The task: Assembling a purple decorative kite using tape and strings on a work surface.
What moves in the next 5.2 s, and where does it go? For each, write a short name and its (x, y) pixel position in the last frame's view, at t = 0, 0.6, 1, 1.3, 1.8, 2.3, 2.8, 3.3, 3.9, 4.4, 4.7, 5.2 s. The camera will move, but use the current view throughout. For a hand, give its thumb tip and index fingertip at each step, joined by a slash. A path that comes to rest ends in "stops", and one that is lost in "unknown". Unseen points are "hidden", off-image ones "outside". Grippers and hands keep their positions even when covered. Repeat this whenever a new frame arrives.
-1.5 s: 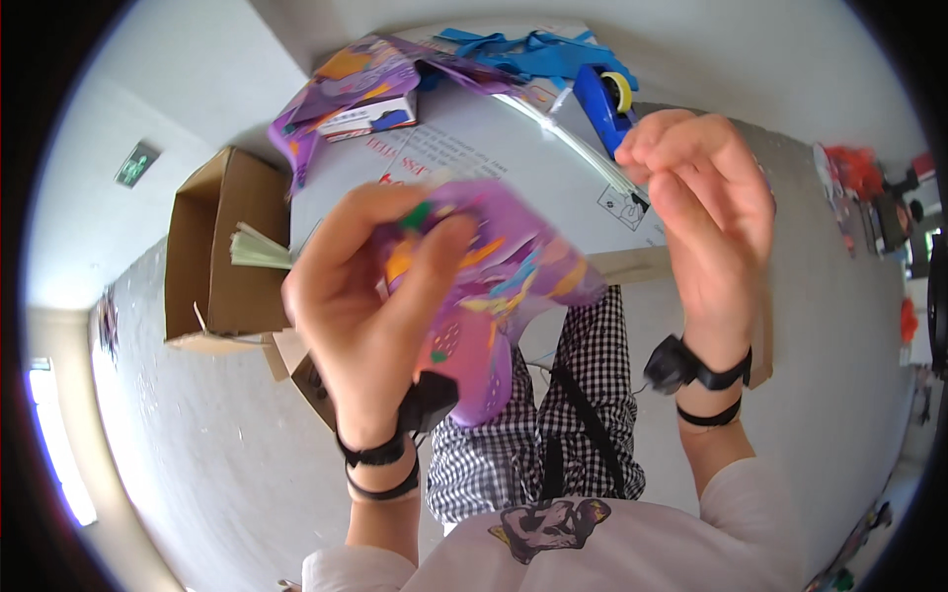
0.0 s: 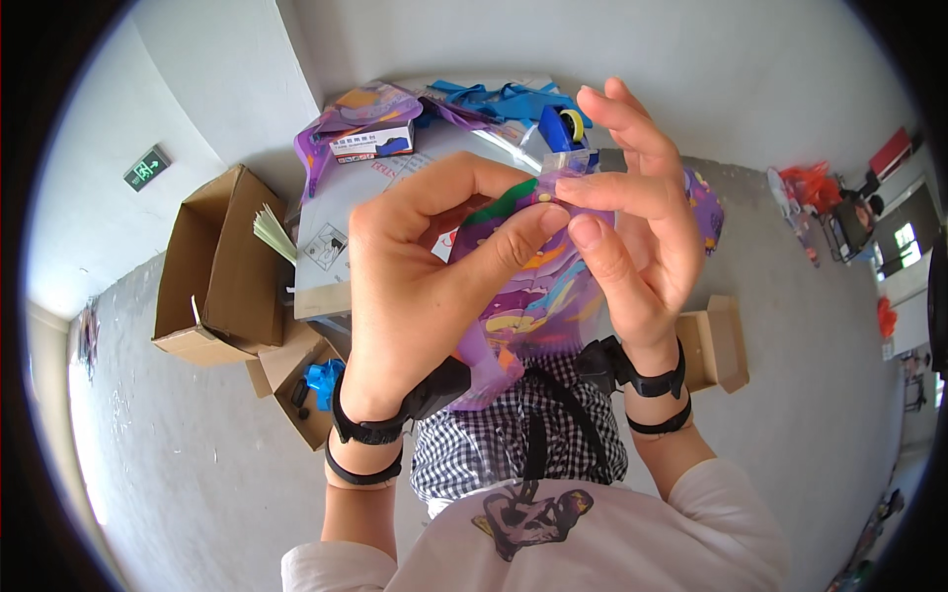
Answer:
purple cartoon kite: (526, 296) (536, 289) (531, 302) (537, 305) (552, 287) (548, 284) (547, 296) (550, 296) (551, 302) (552, 300) (540, 275) (532, 189)
piece of clear tape: (564, 169) (574, 201) (574, 229) (561, 244) (596, 210) (579, 202) (577, 188) (561, 189) (574, 196) (583, 202) (557, 160) hidden
left hand: (551, 229)/(535, 196) (539, 201)/(545, 201) (541, 215)/(549, 221) (540, 214)/(546, 220) (532, 196)/(538, 192) (544, 205)/(551, 192) (555, 226)/(544, 213) (543, 234)/(521, 207) (545, 250)/(532, 223) (537, 248)/(522, 218) (535, 208)/(522, 179) (425, 106)/(429, 56)
right hand: (572, 225)/(564, 190) (563, 241)/(575, 228) (561, 279)/(567, 264) (545, 316)/(553, 299) (636, 302)/(615, 260) (599, 250)/(579, 227) (599, 237)/(576, 213) (639, 203)/(696, 104) (563, 226)/(566, 185) (555, 212)/(573, 193) (546, 199)/(556, 181) (612, 97)/(603, 95)

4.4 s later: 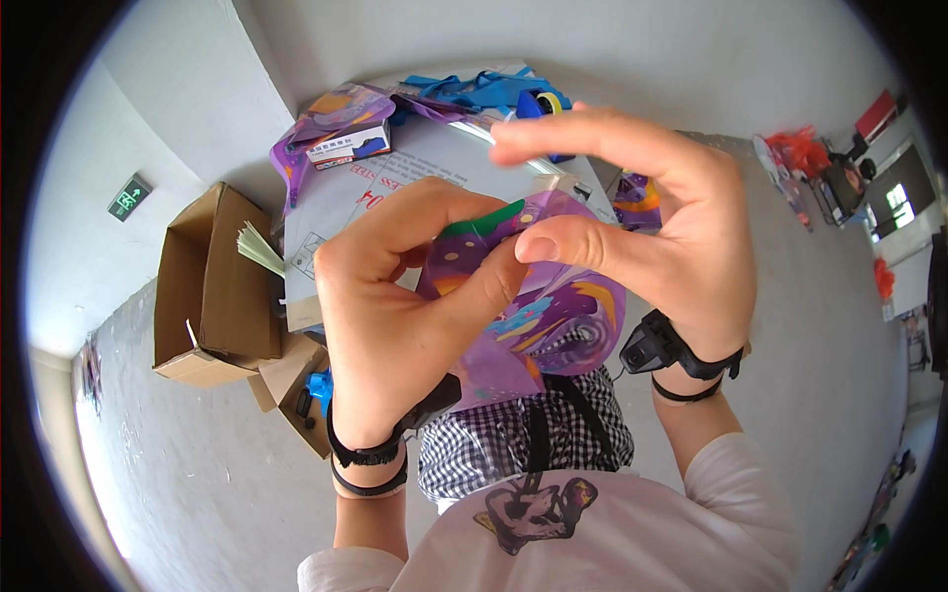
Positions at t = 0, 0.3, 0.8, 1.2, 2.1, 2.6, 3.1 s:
purple cartoon kite: (530, 303) (517, 277) (509, 181) (551, 159) (521, 174) (487, 219) (460, 229)
piece of clear tape: (557, 194) (524, 152) hidden hidden hidden hidden hidden
left hand: (512, 248)/(492, 218) (504, 206)/(489, 176) (389, 108)/(387, 55) (583, 190)/(535, 126) (449, 152)/(449, 145) (375, 192)/(375, 188) (367, 192)/(362, 180)
right hand: (522, 211)/(542, 187) (515, 196)/(525, 175) (584, 77)/(575, 75) (581, 145)/(557, 90) (616, 167)/(585, 129) (543, 124)/(539, 115) (512, 145)/(504, 133)

